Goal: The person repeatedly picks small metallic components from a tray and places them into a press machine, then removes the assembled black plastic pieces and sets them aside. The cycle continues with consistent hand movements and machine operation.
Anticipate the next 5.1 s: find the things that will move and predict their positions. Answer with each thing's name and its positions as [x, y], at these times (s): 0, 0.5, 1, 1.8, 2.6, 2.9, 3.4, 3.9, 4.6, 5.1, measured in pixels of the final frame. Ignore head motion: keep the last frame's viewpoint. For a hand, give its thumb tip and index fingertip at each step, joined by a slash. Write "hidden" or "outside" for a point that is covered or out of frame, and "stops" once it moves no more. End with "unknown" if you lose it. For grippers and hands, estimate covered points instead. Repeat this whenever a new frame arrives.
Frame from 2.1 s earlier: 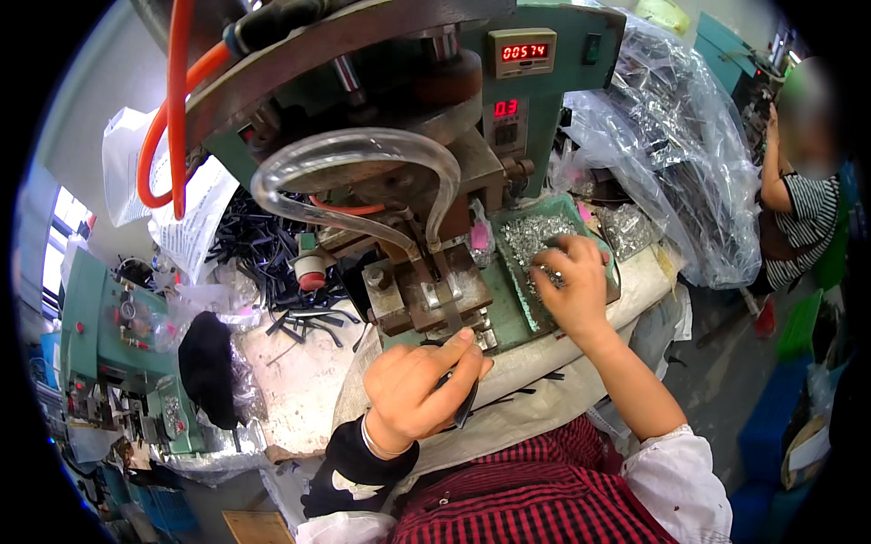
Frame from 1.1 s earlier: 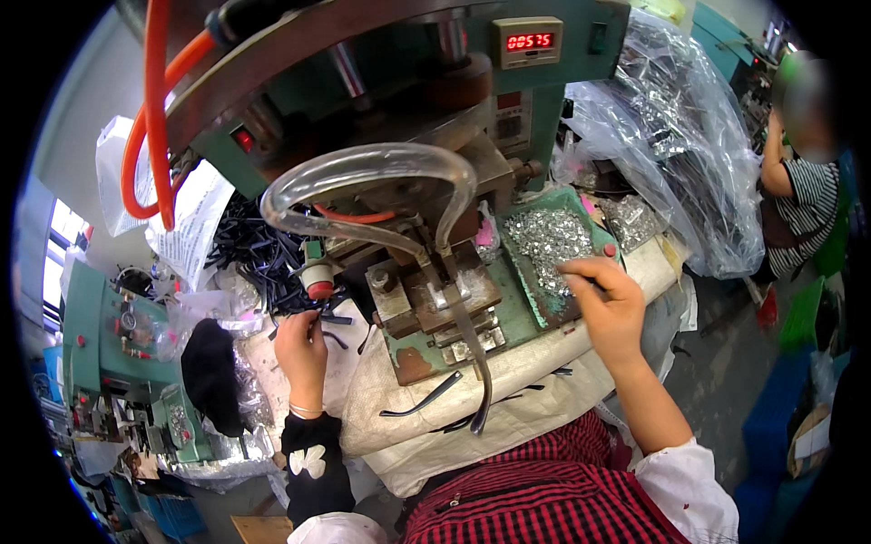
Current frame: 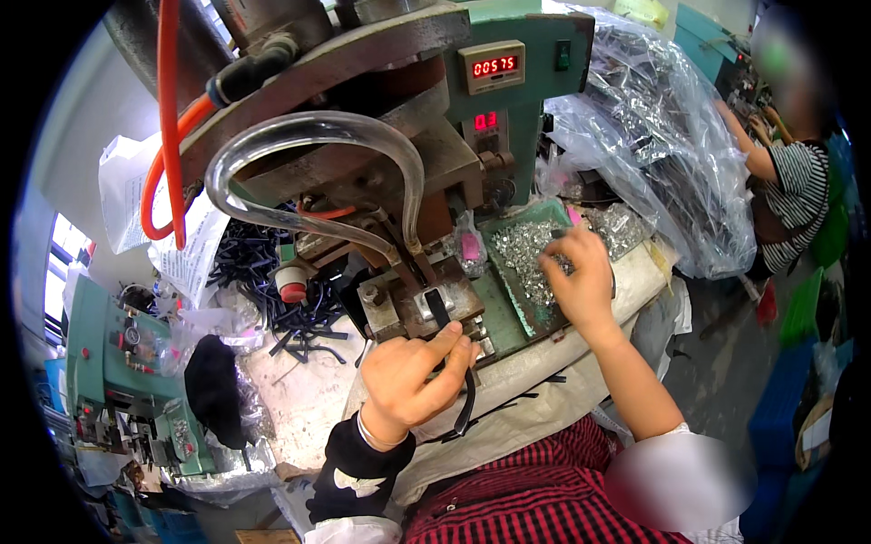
black plastic eyeglass temple: [463, 364] [461, 361] [461, 361] [461, 346] hidden hidden hidden hidden hidden hidden
black plastic eyeglass temple: hidden hidden hidden [294, 358] [464, 365] [458, 354] [458, 354] [458, 354] hidden hidden
black plastic eyeglass temple: hidden hidden hidden hidden hidden hidden hidden [364, 360] [445, 334] [476, 355]
left hand: [469, 346]/[469, 344] [399, 383]/[406, 376] [300, 360]/[300, 354] [287, 345]/[309, 341] [465, 334]/[463, 334] [438, 392]/[446, 389] [319, 346]/[316, 348] [366, 356]/[365, 359] [455, 367]/[456, 351] [468, 347]/[463, 351]
right hand: [546, 261]/[553, 252] [520, 257]/[512, 241] [544, 254]/[542, 243] [433, 286]/[442, 240] [550, 248]/[554, 245] [566, 253]/[569, 250] [553, 251]/[554, 242] [448, 282]/[450, 256] [539, 273]/[543, 255] [556, 248]/[561, 244]

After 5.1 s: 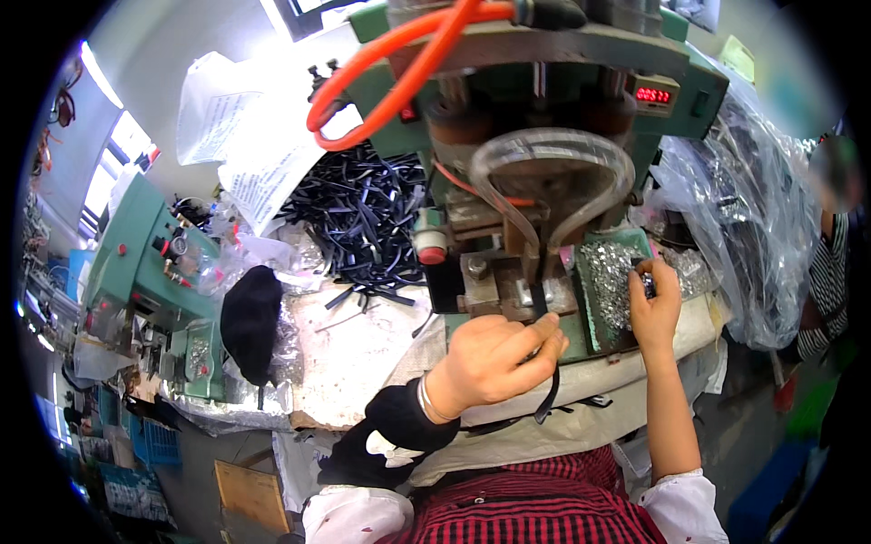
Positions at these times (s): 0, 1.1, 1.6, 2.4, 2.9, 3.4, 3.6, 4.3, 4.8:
black plastic eyeglass temple: hidden [385, 284] [424, 353] [550, 352] [550, 347] [550, 347] [550, 347] [550, 347] hidden
black plastic eyeglass temple: hidden hidden hidden hidden hidden hidden [335, 314] [479, 337] [377, 323]
left hand: [550, 343]/[547, 346] [374, 276]/[387, 278] [420, 365]/[406, 339] [566, 350]/[561, 344] outside [345, 302]/[344, 296] [328, 335]/[322, 327] [496, 343]/[492, 338] [423, 302]/[431, 290]
right hand: [636, 275]/[641, 273] [567, 279]/[575, 250] [539, 288]/[557, 245] [648, 275]/[650, 270] [636, 258]/[636, 248] [588, 298]/[590, 279] [546, 276]/[556, 253] [595, 294]/[607, 266] [633, 286]/[636, 285]

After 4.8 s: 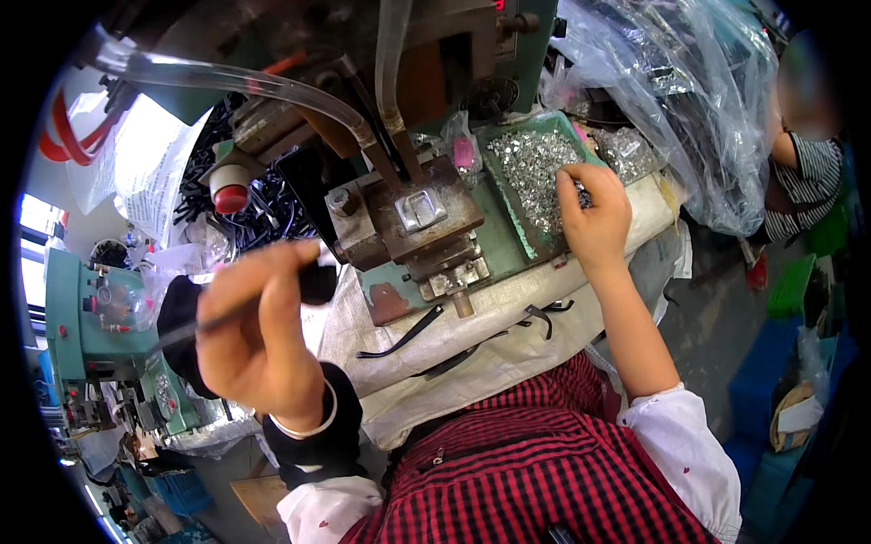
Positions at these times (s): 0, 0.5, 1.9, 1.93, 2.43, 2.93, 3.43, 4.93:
black plastic eyeglass temple: [225, 318] [217, 242] [454, 292] [454, 293] [451, 284] [451, 284] [451, 284] hidden
black plastic eyeglass temple: hidden hidden hidden hidden hidden hidden [262, 285] [452, 282]
left hand: [261, 275]/[273, 255] [235, 223]/[236, 211] [457, 278]/[458, 273] [455, 276]/[457, 272] outside [232, 305]/[242, 310] [266, 302]/[258, 300] [362, 342]/[362, 344]
right hand: [562, 176]/[566, 174] [415, 209]/[414, 195] [563, 173]/[570, 165] [561, 173]/[568, 166] [541, 177]/[547, 171] [550, 171]/[552, 160] [441, 190]/[444, 162] [559, 169]/[560, 155]

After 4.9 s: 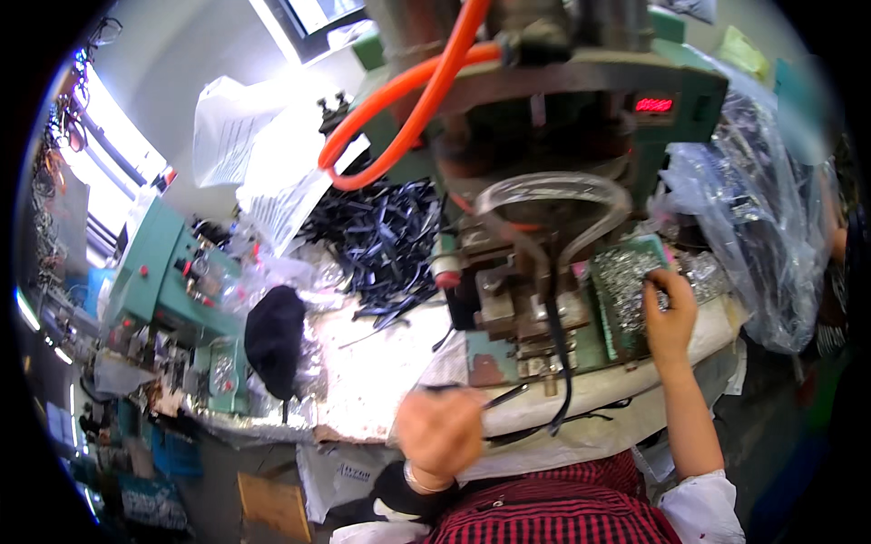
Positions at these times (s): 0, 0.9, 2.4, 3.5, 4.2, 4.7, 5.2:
black plastic eyeglass temple: hidden [402, 321] [555, 365] [544, 370] hidden hidden hidden
black plastic eyeglass temple: hidden hidden hidden [373, 340] [556, 365] stops
left hand: [473, 393]/[479, 393] [394, 315]/[395, 313] [397, 340]/[405, 329] [404, 325]/[405, 317] [561, 363]/[564, 362] [374, 319]/[375, 313] [387, 319]/[385, 316]
right hand: [647, 287]/[650, 275] [571, 293]/[578, 265] [639, 294]/[641, 282] [552, 295]/[567, 258] [632, 300]/[636, 292] [637, 280]/[640, 277] [643, 321]/[645, 311]

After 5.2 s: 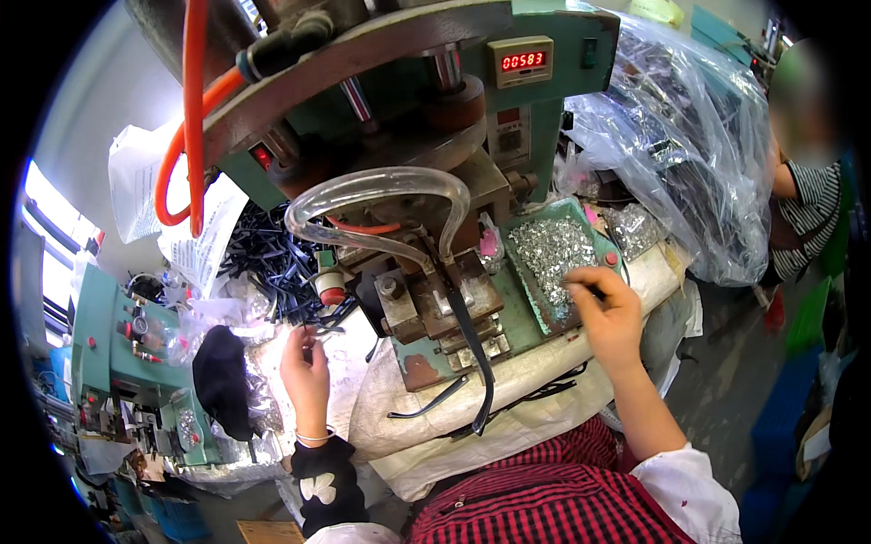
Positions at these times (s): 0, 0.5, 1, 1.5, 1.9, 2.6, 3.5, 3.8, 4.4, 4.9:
black plastic eyeglass temple: [313, 336] [311, 369] [479, 358] [477, 353] [477, 353] [477, 353] hidden hidden hidden hidden
black plastic eyeglass temple: hidden hidden hidden hidden hidden [323, 345] [480, 355] stops
black plastic eyeglass temple: hidden hidden hidden hidden hidden hidden hidden hidden [318, 325] [335, 337]
left hand: [316, 339]/[314, 337] [309, 366]/[307, 358] [490, 345]/[484, 343] [440, 398]/[443, 391] [318, 331]/[321, 318] [340, 333]/[339, 325] [493, 363]/[492, 352] [323, 396]/[318, 387] [302, 327]/[296, 316] [340, 331]/[345, 327]
right hand: [571, 289]/[570, 279] [460, 283]/[468, 243] [546, 271]/[551, 246] [573, 255]/[573, 247] [569, 247]/[567, 239] [466, 279]/[473, 251] [562, 263]/[562, 255] [591, 252]/[587, 242] [572, 278]/[570, 265] [466, 283]/[479, 241]

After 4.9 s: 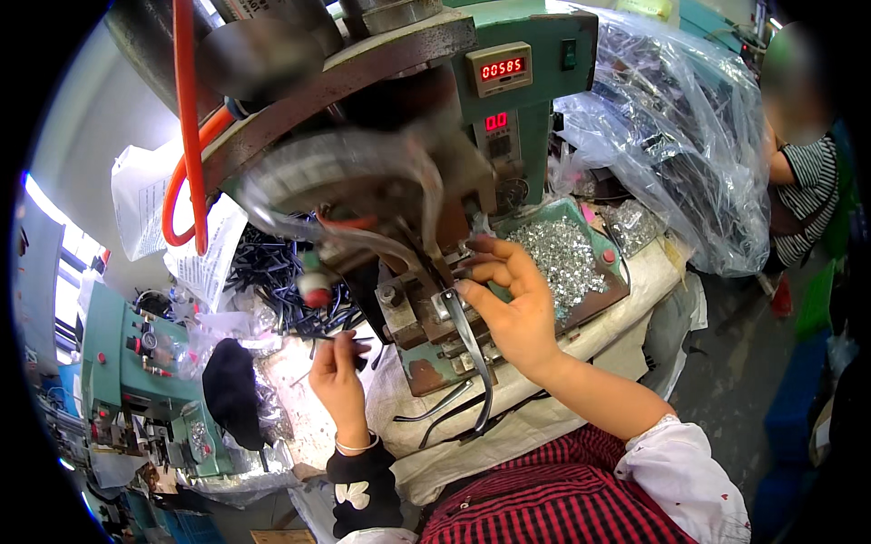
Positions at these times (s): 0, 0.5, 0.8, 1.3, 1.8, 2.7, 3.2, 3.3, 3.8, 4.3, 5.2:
black plastic eyeglass temple: [340, 345] [472, 364] [476, 358] [480, 358] [480, 358] hidden hidden hidden hidden hidden hidden
black plastic eyeglass temple: hidden hidden hidden hidden [342, 367] [479, 361] [476, 358] [476, 358] [476, 358] [476, 358] hidden
black plastic eyeglass temple: hidden hidden hidden hidden hidden [337, 330] [337, 330] [337, 330] [347, 325] [345, 353] [486, 366]
left hand: [345, 339]/[350, 335] [477, 361]/[477, 355] [484, 350]/[485, 350] [322, 364]/[318, 358] [342, 350]/[343, 346] [491, 361]/[486, 353] [445, 396]/[449, 387] [353, 405]/[350, 397] [353, 329]/[351, 326] [330, 331]/[341, 334] [488, 347]/[486, 343]
right hand: [463, 287]/[474, 245] [520, 280]/[519, 256] [555, 273]/[559, 263] [559, 256]/[559, 248] [567, 278]/[563, 266] [529, 275]/[528, 252] [562, 264]/[566, 261] [565, 262]/[569, 262] [589, 272]/[590, 265] [461, 281]/[464, 256] [560, 266]/[562, 260]

